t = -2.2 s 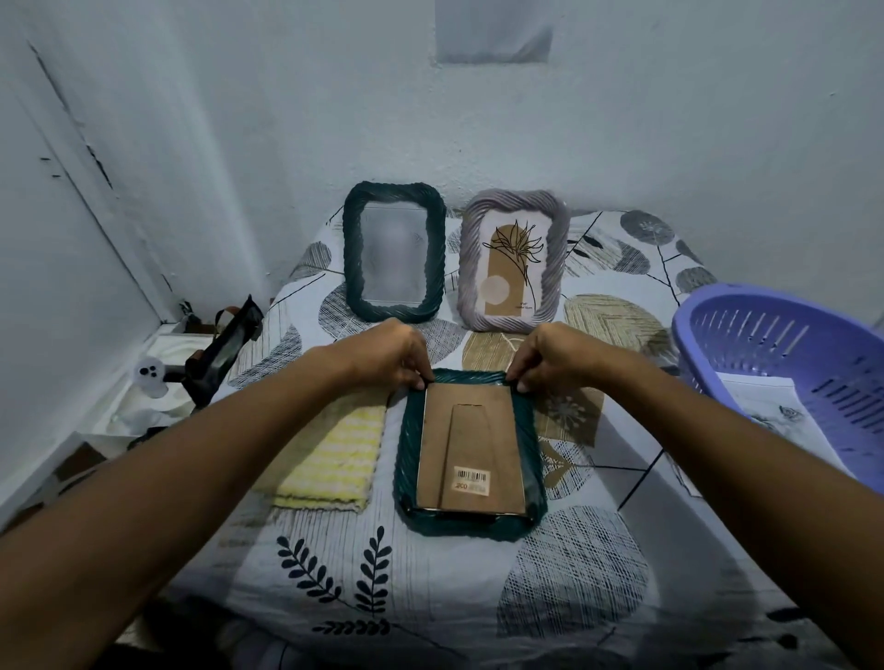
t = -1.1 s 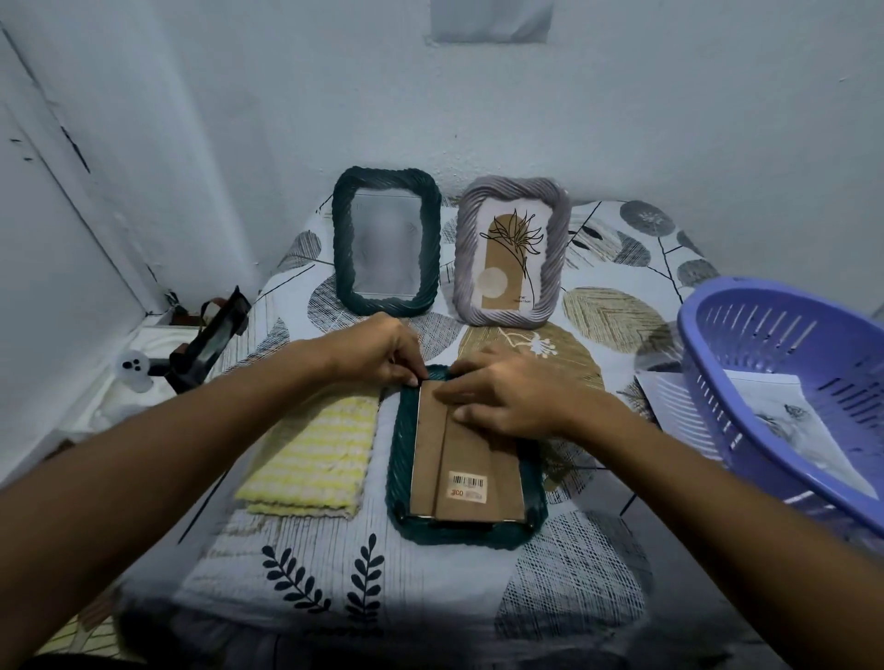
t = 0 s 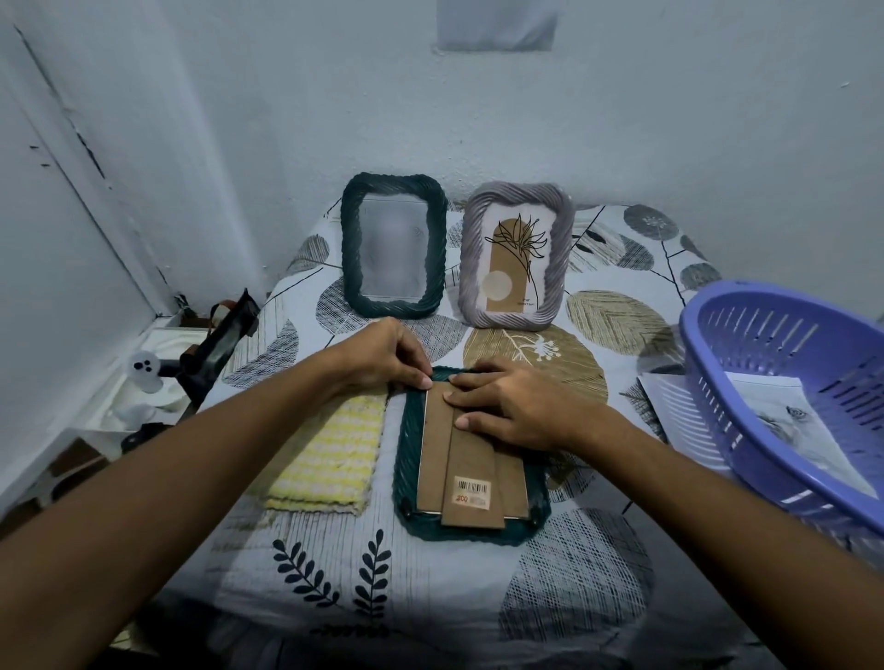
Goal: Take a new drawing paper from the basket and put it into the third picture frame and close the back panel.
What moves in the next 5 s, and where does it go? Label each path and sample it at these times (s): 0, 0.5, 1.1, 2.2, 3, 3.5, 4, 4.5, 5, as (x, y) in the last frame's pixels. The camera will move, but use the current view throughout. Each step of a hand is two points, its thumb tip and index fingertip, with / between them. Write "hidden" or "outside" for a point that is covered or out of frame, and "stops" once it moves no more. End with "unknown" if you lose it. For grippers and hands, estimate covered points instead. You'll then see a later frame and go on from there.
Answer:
left hand: (428, 386)/(429, 377) (421, 386)/(431, 376) (427, 384)/(429, 377) (435, 391)/(428, 381) (436, 392)/(429, 382) (436, 468)/(417, 451) (430, 512)/(403, 498) (428, 500)/(413, 496) (421, 501)/(415, 501)
right hand: (457, 416)/(440, 388) (456, 413)/(439, 387) (457, 416)/(440, 389) (518, 387)/(509, 379) (511, 386)/(509, 382) (527, 456)/(527, 463) (521, 516)/(535, 515) (520, 510)/(528, 513) (524, 508)/(525, 508)

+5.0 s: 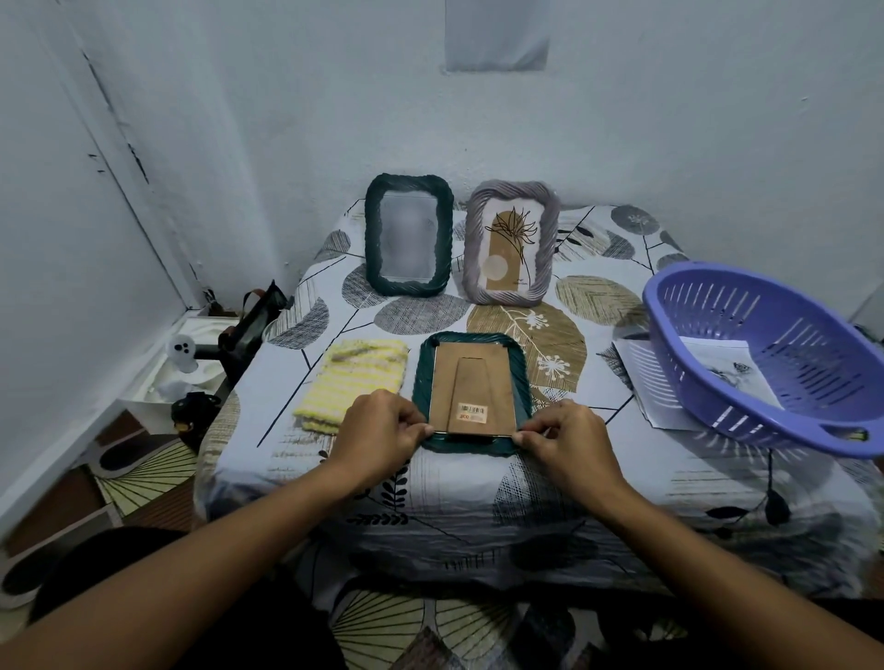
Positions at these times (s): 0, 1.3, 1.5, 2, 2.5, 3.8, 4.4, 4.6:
green picture frame with cat drawing: (472, 392) (472, 392) (473, 395) (471, 389) (495, 327) (495, 389) stops
left hand: (432, 425)/(428, 426) (440, 406)/(443, 406) (518, 371)/(497, 381) (539, 364)/(526, 367) (463, 266)/(472, 280) (457, 373)/(433, 391) (333, 364)/(312, 361) (338, 371)/(324, 381)
right hand: (513, 429)/(514, 430) (517, 418)/(512, 417) (550, 369)/(539, 368) (567, 376)/(561, 373) (539, 325)/(516, 334) (523, 376)/(548, 370) (388, 377)/(402, 380) (380, 381)/(392, 377)

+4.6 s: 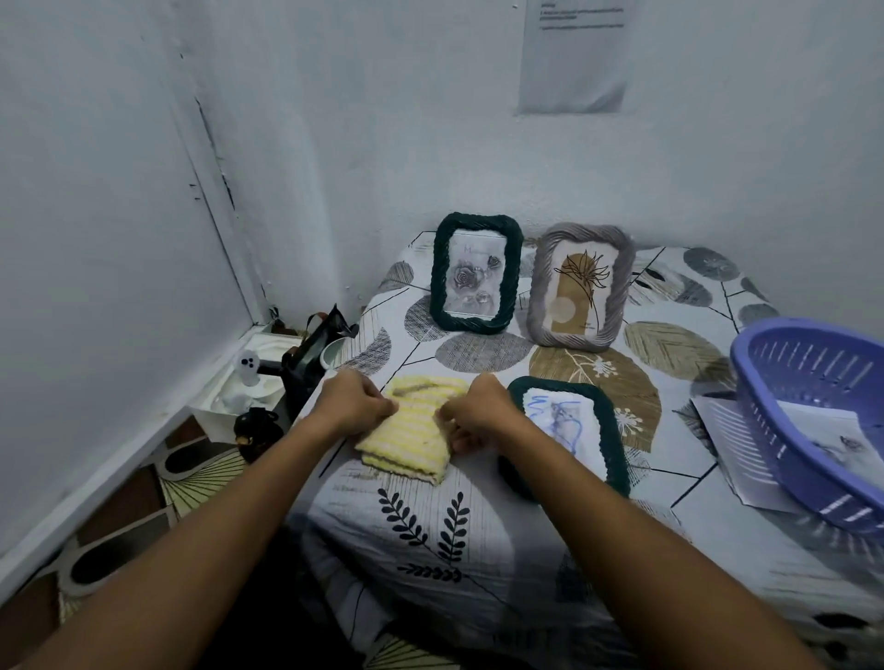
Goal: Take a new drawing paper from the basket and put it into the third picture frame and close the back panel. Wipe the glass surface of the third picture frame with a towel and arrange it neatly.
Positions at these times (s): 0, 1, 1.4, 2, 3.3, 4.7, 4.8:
yellow striped towel: (413, 427) (642, 329) (569, 378) (589, 416) (579, 418) (576, 440) (576, 436)
left hand: (399, 406)/(385, 415) (545, 420)/(530, 379) (542, 450)/(523, 380) (538, 464)/(521, 381) (537, 466)/(514, 374) stops
right hand: (441, 421)/(453, 418) (627, 336)/(614, 326) (552, 384)/(568, 398) (564, 438)/(553, 412) (554, 436)/(538, 433) (552, 475)/(529, 451) (552, 469)/(531, 444)

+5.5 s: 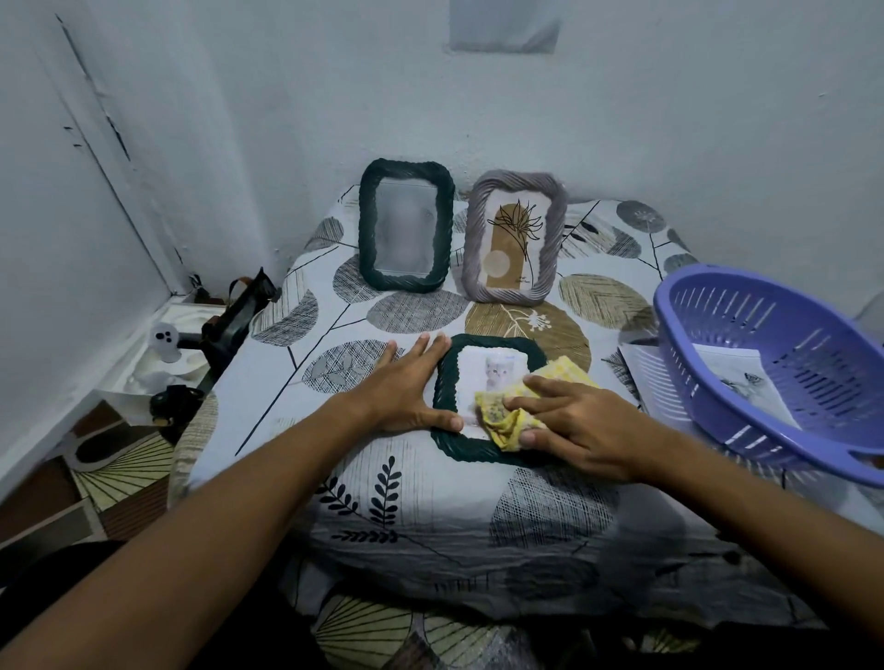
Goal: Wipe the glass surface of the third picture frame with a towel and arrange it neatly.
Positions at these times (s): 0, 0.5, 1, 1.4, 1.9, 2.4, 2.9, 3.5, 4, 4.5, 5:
yellow striped towel: (528, 399) (525, 347) (505, 353) (488, 377) (486, 374) (518, 387) (482, 379) (496, 399) (535, 344) (435, 353) (353, 394)
left hand: (469, 427)/(447, 334) (468, 425)/(448, 332) (467, 423)/(449, 332) (468, 424)/(449, 332) (471, 430)/(447, 332) (467, 428)/(449, 333) (468, 426)/(448, 332) (468, 429)/(446, 331) (478, 374)/(459, 319) (430, 344)/(432, 330) (354, 374)/(331, 375)
right hand: (519, 432)/(516, 431) (495, 368)/(512, 361) (496, 366)/(522, 384) (466, 404)/(471, 402) (466, 391)/(476, 392) (521, 385)/(540, 395) (468, 405)/(484, 407) (486, 422)/(495, 423) (555, 284)/(533, 311) (473, 299)/(452, 317) (383, 378)/(407, 374)

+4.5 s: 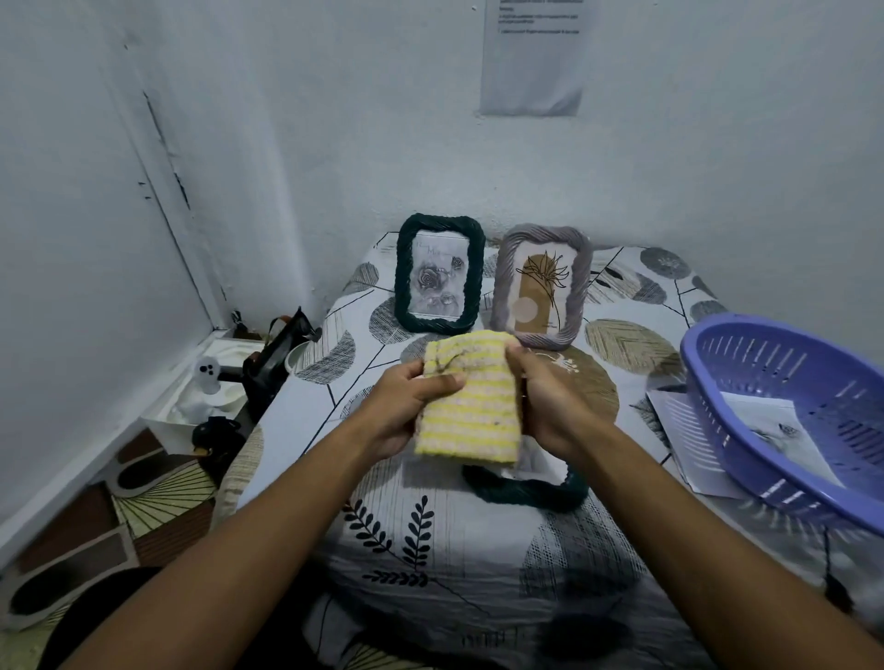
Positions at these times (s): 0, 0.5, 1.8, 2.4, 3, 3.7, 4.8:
green picture frame with cat drawing: (526, 449) (526, 449) (538, 411) (546, 376) (674, 217) (687, 261) (658, 298)
yellow striped towel: (470, 397) (392, 433) (344, 426) stops
left hand: (464, 387)/(465, 373) (390, 413)/(368, 413) (490, 382)/(484, 369) (499, 337)/(517, 337) (612, 190)/(626, 192) (647, 233)/(662, 240) (617, 260)/(629, 270)
right hand: (504, 345)/(483, 361) (417, 418)/(439, 414) (577, 401)/(574, 402) (590, 360)/(560, 351) (727, 204)/(735, 204) (720, 259)/(722, 246) (703, 254)/(689, 282)

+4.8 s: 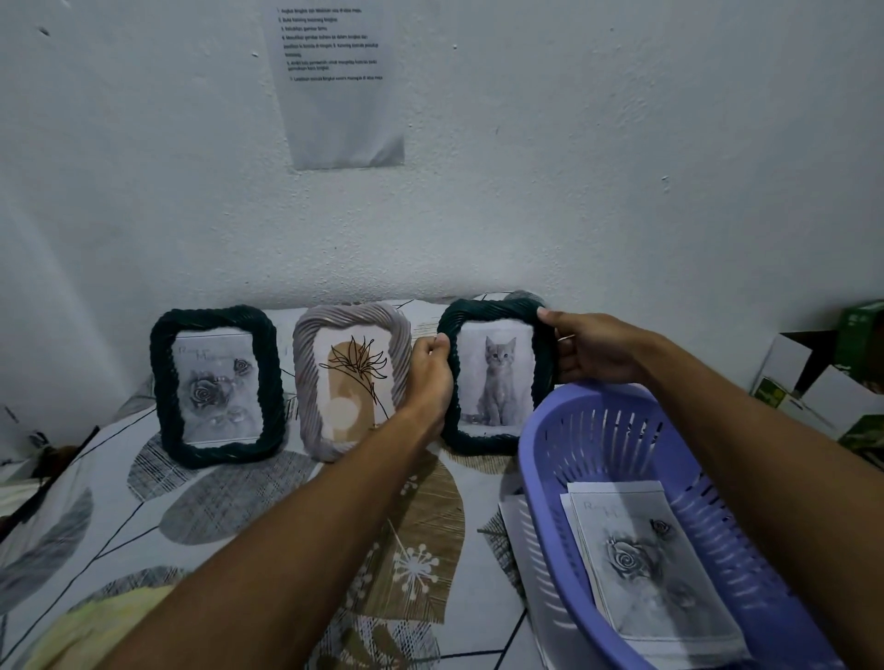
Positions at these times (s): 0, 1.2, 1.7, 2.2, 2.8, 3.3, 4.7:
purple plastic basket: (663, 532) (663, 532) (663, 532) (663, 532) (679, 542) (673, 539) (708, 528)
stack of blank white paper sheets: (539, 580) (539, 580) (539, 580) (539, 580) (539, 580) (562, 605) (494, 562)
left hand: (443, 334)/(457, 345) (444, 338)/(456, 351) (439, 333)/(452, 345) (447, 349)/(446, 341) (508, 551)/(502, 529) (538, 531)/(539, 511) (453, 508)/(456, 493)
right hand: (534, 316)/(529, 348) (535, 331)/(533, 343) (532, 333)/(532, 346) (547, 329)/(547, 332) (750, 489)/(773, 478) (764, 529)/(754, 517) (781, 518)/(763, 510)

